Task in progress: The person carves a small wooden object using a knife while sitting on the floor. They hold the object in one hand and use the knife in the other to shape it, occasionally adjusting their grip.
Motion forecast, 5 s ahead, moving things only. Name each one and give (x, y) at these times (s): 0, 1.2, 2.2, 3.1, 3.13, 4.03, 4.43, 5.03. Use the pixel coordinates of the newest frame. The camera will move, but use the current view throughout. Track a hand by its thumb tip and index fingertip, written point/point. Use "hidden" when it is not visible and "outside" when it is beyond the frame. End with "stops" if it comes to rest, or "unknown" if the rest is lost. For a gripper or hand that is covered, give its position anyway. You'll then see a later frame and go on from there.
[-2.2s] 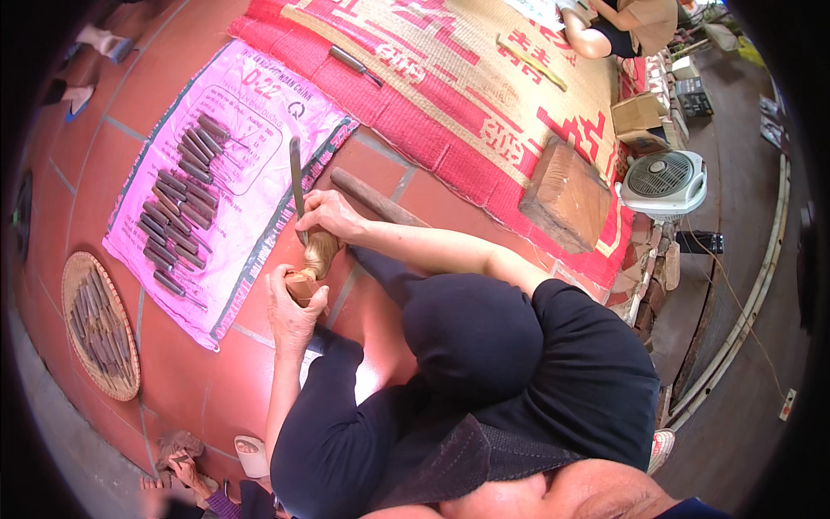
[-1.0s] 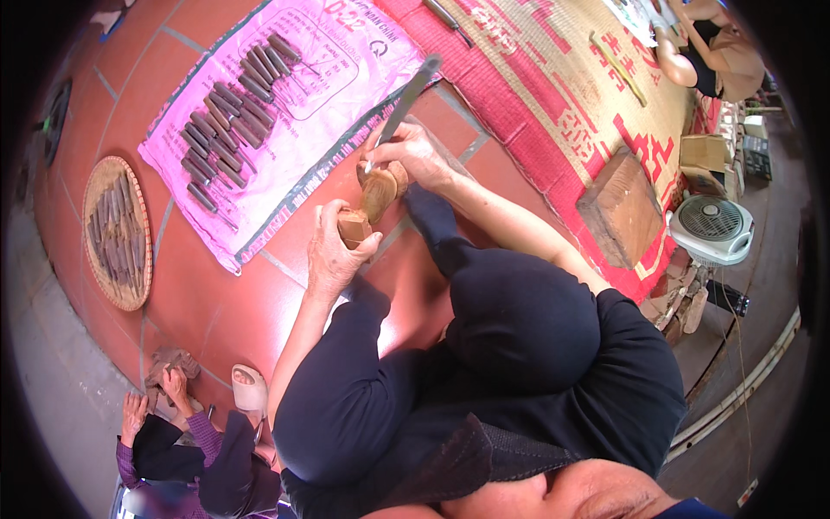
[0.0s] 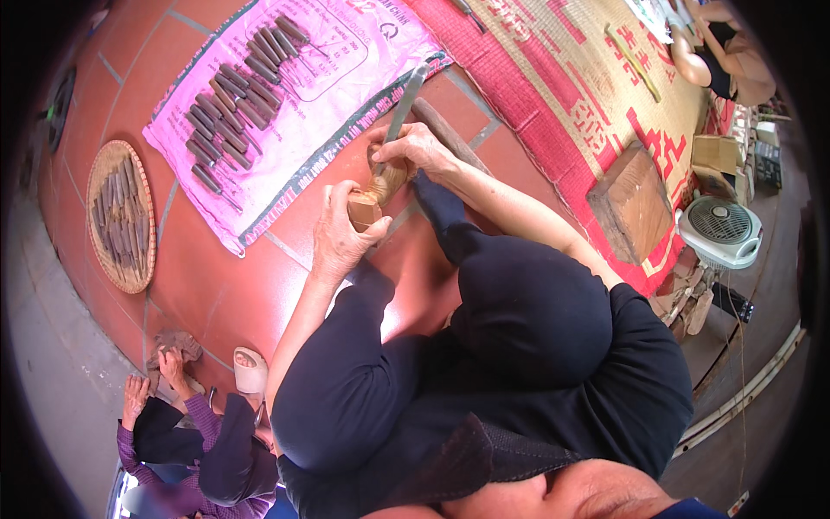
carved wooden statuette: (381, 182) (389, 184) (377, 181) (374, 176) (375, 176) (371, 176) (375, 172) (340, 166)
long flat metal carving knife: (402, 112) (409, 106) (406, 119) (418, 105) (419, 106) (403, 113) (417, 101) (434, 103)
left hand: (391, 222)/(360, 190) (389, 225)/(361, 187) (374, 215)/(344, 185) (368, 212)/(337, 186) (369, 211)/(339, 185) (370, 211)/(338, 186) (371, 209)/(339, 183) (300, 185)/(298, 185)
right hand: (381, 152)/(374, 141) (384, 149)/(376, 142) (379, 159)/(369, 143) (383, 146)/(375, 137) (384, 144)/(377, 135) (377, 151)/(369, 143) (385, 138)/(377, 131) (411, 140)/(409, 138)

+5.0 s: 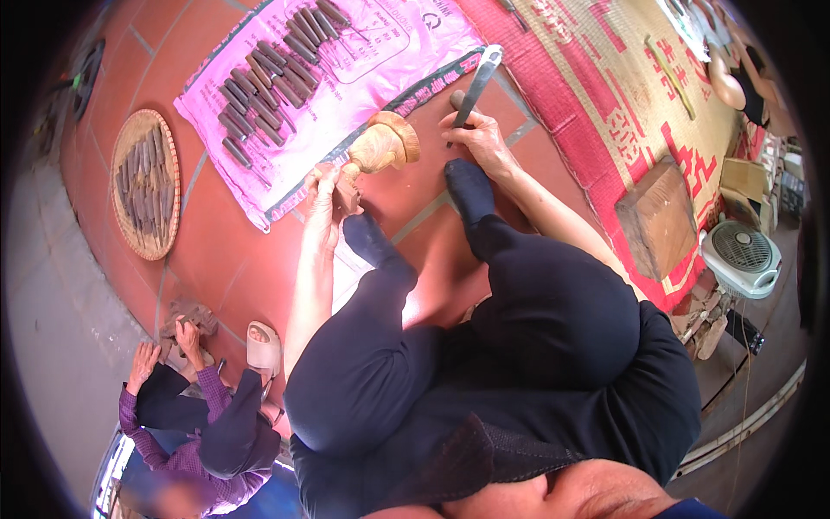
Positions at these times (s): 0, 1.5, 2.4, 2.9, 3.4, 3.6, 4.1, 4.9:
carved wooden statuette: (373, 151) (406, 161) (389, 165) (391, 163) (394, 164) (394, 162) (390, 164) (392, 150)
long flat metal carving knife: (472, 96) (492, 122) (434, 116) (433, 136) (453, 95) (462, 96) (459, 99) (457, 133)
left hand: (332, 167)/(330, 167) (413, 219)/(421, 206) (365, 213)/(364, 201) (357, 204)/(363, 182) (374, 190)/(337, 176) (371, 187)/(340, 179) (349, 160)/(341, 131) (356, 146)/(347, 122)
right hand: (447, 131)/(444, 129) (455, 126)/(449, 128) (438, 158)/(437, 153) (437, 159)/(439, 157) (451, 104)/(435, 116) (459, 95)/(435, 114) (442, 123)/(434, 129) (432, 147)/(430, 143)

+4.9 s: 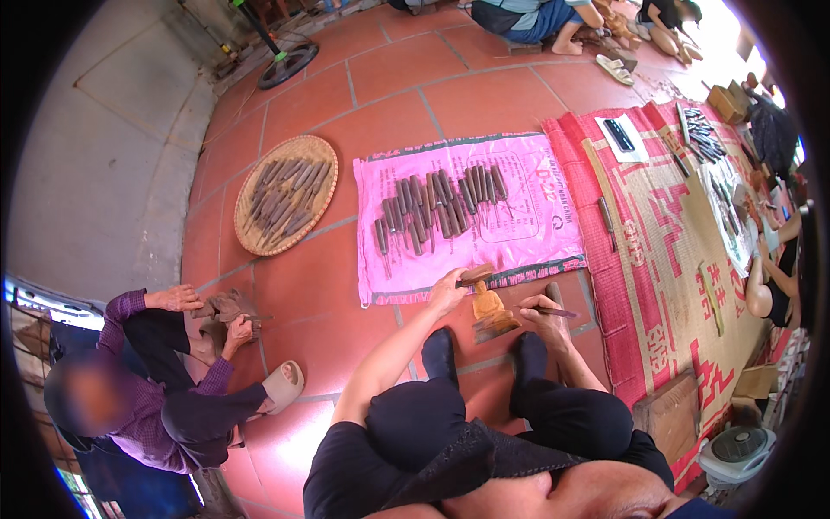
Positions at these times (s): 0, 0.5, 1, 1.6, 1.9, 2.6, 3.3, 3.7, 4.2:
long flat metal carving knife: (545, 310) (547, 317) (524, 326) (503, 326) (507, 328) (507, 329) (510, 334) (528, 328) (522, 331)
left hand: (466, 290)/(468, 269) (485, 296)/(490, 302) (481, 291)/(482, 300) (470, 293)/(469, 298) (473, 293)/(474, 297) (478, 298)/(478, 305) (476, 300)/(477, 308) (469, 300)/(471, 310) (487, 304)/(488, 309)
right hand: (524, 313)/(523, 310) (523, 313)/(526, 309) (499, 326)/(498, 312) (502, 329)/(493, 323) (504, 330)/(495, 325) (504, 330)/(498, 325) (507, 335)/(503, 336) (520, 321)/(514, 317) (512, 326)/(505, 316)

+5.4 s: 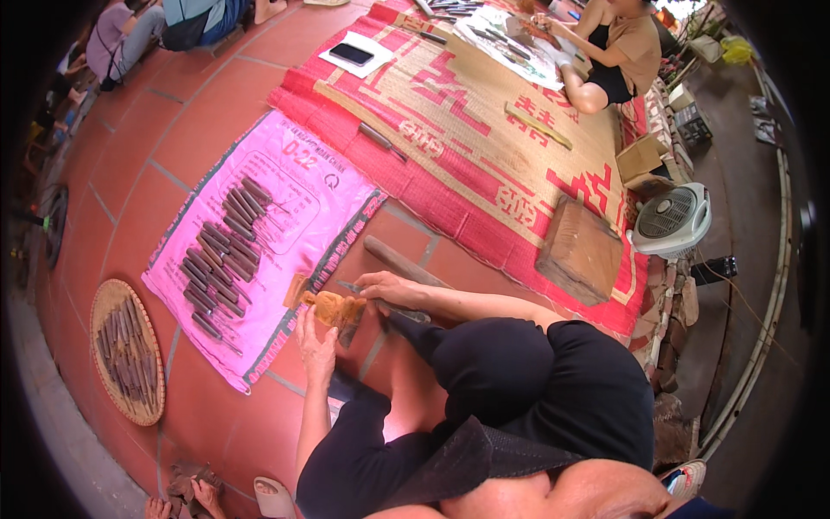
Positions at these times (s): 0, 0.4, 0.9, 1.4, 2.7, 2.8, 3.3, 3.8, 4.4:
long flat metal carving knife: (386, 302) (392, 301) (391, 300) (372, 302) (361, 295) (359, 297) (361, 295) (360, 307) (360, 279)
left hand: (333, 332)/(311, 307) (337, 331)/(313, 306) (338, 331)/(313, 309) (366, 342)/(337, 311) (360, 343)/(338, 310) (359, 342)/(337, 311) (361, 341)/(337, 312) (319, 318)/(308, 304) (344, 324)/(342, 324)
right hand: (363, 294)/(354, 294) (369, 295)/(368, 295) (373, 293)/(374, 298) (355, 301)/(341, 294) (343, 297)/(334, 293) (342, 300)/(332, 296) (342, 295)/(332, 290) (343, 304)/(333, 306) (340, 312)/(336, 312)

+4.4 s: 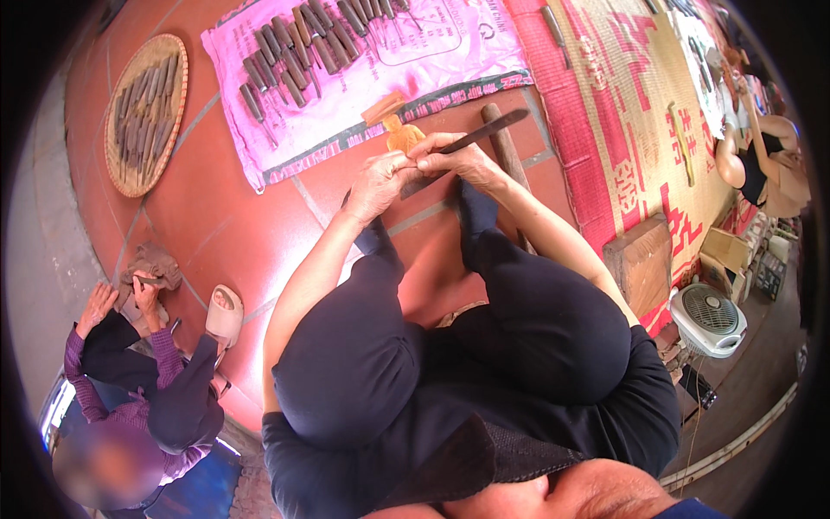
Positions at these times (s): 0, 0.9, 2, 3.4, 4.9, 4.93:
carved wooden statuette: (406, 143) (421, 163) (427, 166) (422, 167) stops
long flat metal carving knife: (467, 139) (473, 113) (466, 117) (457, 115) stops
left hand: (416, 173)/(413, 171) (391, 133)/(399, 109) (397, 136)/(401, 114) (390, 138)/(397, 115) stops
right hand: (423, 158)/(418, 156) (435, 126)/(434, 122) (434, 124)/(430, 128) (427, 124)/(431, 126) stops

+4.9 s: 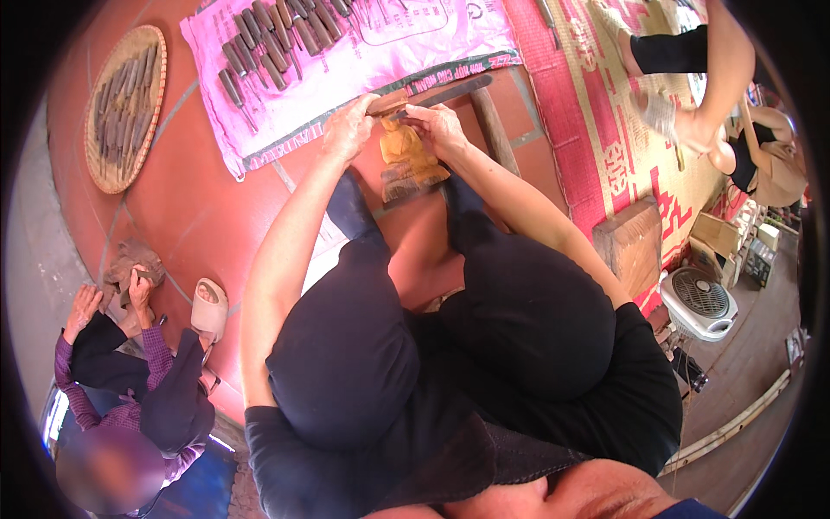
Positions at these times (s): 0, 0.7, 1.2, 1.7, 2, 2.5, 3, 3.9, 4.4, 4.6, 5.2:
long flat metal carving knife: (438, 99) (442, 94) (453, 89) (453, 98) stops
left hand: (369, 119)/(377, 98) (367, 119)/(375, 99) (372, 116)/(375, 95) (364, 120)/(372, 96) (364, 119)/(372, 97) (365, 118)/(373, 97) (376, 120)/(374, 98) (380, 120)/(376, 97) (403, 156)/(374, 135) (404, 157)/(379, 135) (413, 156)/(384, 132)

